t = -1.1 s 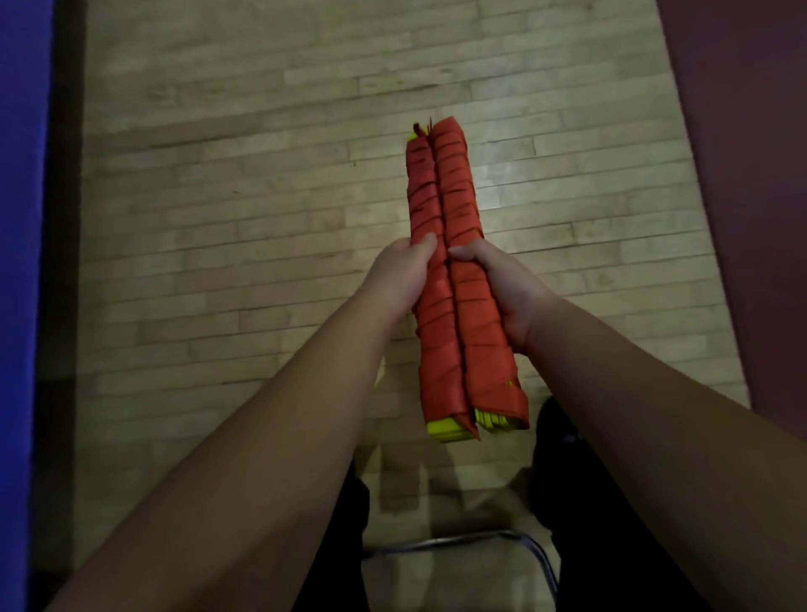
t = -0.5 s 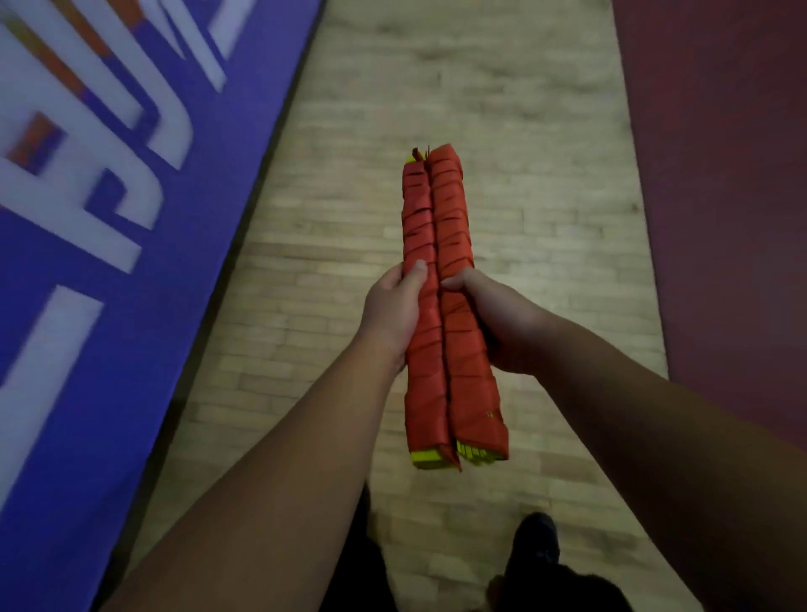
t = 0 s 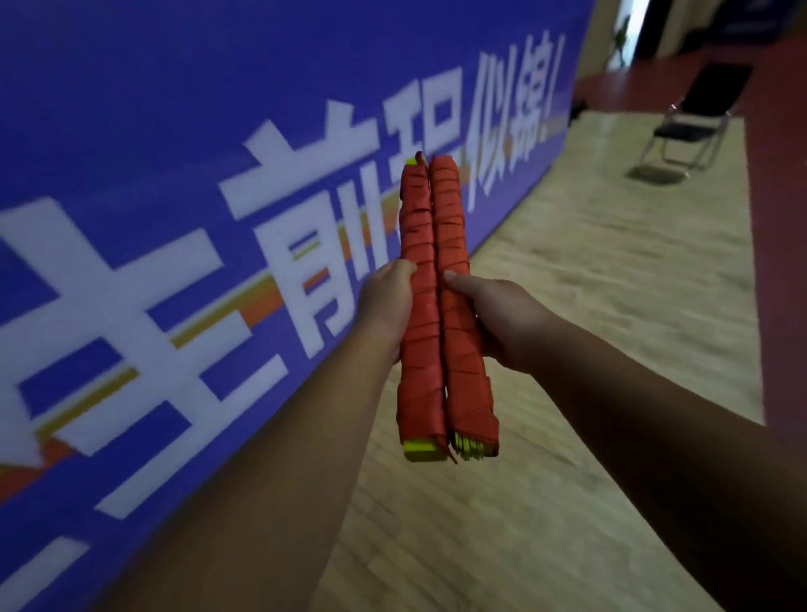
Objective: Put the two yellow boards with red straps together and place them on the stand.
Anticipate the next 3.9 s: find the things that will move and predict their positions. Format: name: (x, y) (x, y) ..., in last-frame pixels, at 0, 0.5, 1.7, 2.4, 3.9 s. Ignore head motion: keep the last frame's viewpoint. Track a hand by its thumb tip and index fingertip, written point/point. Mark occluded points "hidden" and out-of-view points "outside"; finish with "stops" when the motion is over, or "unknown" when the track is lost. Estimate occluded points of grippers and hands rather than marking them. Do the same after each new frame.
pair of yellow board bundles wrapped in red straps: (439, 300) (173, 109) outside outside outside
left hand: (413, 264)/(427, 278) (93, 45)/(145, 75) outside outside outside
right hand: (442, 273)/(436, 298) (177, 61)/(180, 109) outside outside outside

